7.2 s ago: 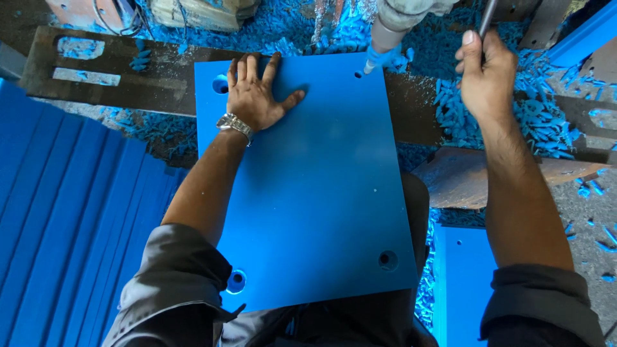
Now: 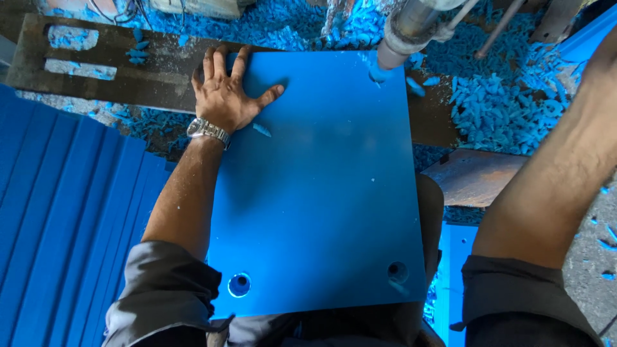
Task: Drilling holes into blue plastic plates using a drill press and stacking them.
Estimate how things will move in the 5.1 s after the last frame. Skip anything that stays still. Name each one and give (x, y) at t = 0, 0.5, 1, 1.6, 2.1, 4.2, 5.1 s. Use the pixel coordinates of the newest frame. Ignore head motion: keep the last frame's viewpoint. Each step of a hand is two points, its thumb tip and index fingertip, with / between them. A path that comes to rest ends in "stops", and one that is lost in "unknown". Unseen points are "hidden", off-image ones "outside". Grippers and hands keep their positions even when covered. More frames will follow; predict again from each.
blue plastic plate with corner holes: (314, 179) (314, 179) (312, 178) (311, 176) (311, 177) (312, 188) (324, 207)
metal drill press feed handle: hidden hidden (495, 15) (490, 10) (487, 12) hidden (453, 22)
left hand: (280, 90)/(246, 44) (279, 91)/(245, 43) (276, 90)/(243, 43) (275, 88)/(241, 42) (275, 90)/(242, 44) (280, 104)/(246, 58) (301, 122)/(272, 75)

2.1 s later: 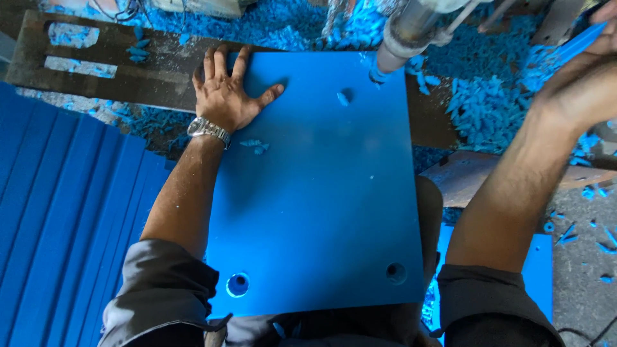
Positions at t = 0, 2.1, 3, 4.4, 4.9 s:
blue plastic plate with corner holes: (314, 178) (315, 189) (328, 208) stops
metal drill press feed handle: (497, 13) hidden (462, 23) stops
left hand: (279, 90)/(247, 43) (285, 104)/(251, 57) (306, 123)/(276, 75) stops

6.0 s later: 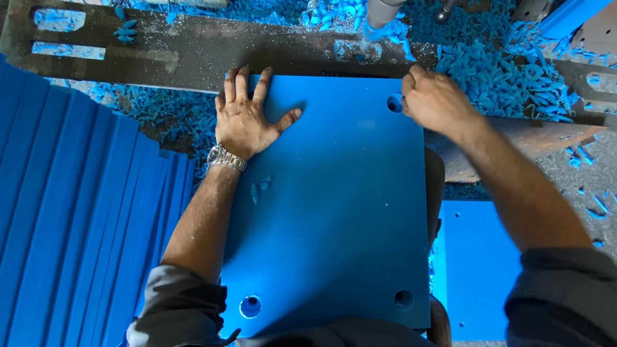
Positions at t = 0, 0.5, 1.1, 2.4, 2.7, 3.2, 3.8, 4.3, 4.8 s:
blue plastic plate with corner holes: (326, 199) (326, 200) (324, 201) (321, 174) (320, 162) (294, 149) (88, 163) outside outside
left hand: (300, 115)/(267, 68) (300, 116)/(267, 68) (299, 116)/(265, 69) (223, 216)/(215, 201) (160, 235)/(205, 212) (177, 284)/(183, 244) outside/(70, 309) outside/(159, 344) outside
right hand: (413, 101)/(417, 83) (422, 80)/(422, 84) (399, 95)/(409, 94) (393, 120)/(395, 115) (401, 124)/(390, 119) (380, 113)/(370, 114) (186, 83)/(174, 62) (54, 91)/(34, 79) (26, 120)/(62, 140)

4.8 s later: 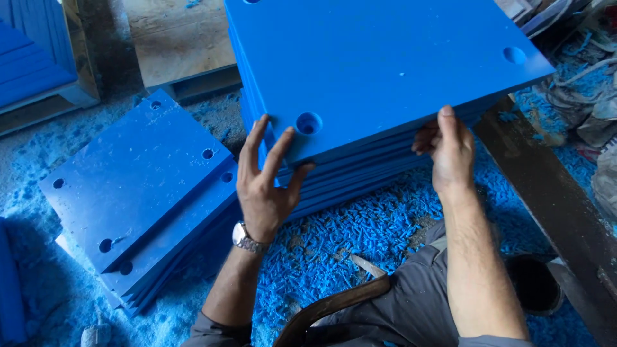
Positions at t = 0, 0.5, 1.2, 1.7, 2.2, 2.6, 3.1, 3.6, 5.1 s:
blue plastic plate with corner holes: (371, 34) (382, 37) (367, 52) hidden hidden hidden hidden hidden hidden
left hand: (310, 166)/(285, 131) (291, 146)/(268, 118) (280, 134)/(258, 112) outside outside outside outside outside outside
right hand: (449, 109)/(430, 124) (432, 140)/(420, 156) outside outside outside outside outside outside outside

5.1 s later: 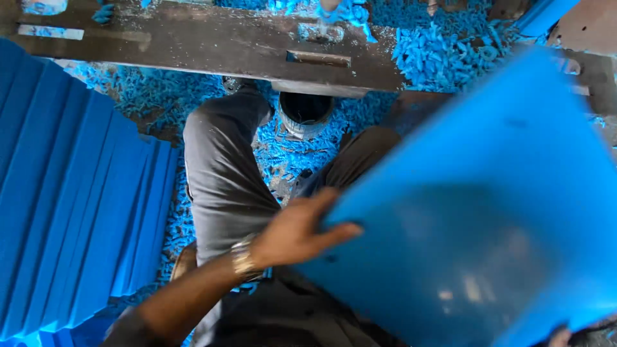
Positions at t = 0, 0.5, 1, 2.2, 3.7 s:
blue plastic plate with corner holes: (472, 231) (161, 180) (117, 63) outside (233, 90)
left hand: (355, 231)/(340, 211) (155, 200)/(156, 208) (127, 196)/(143, 204) (283, 227)/(300, 204) (269, 47)/(233, 12)
right hand: (573, 330)/(552, 307) (397, 161)/(396, 163) (346, 120)/(348, 139) unknown

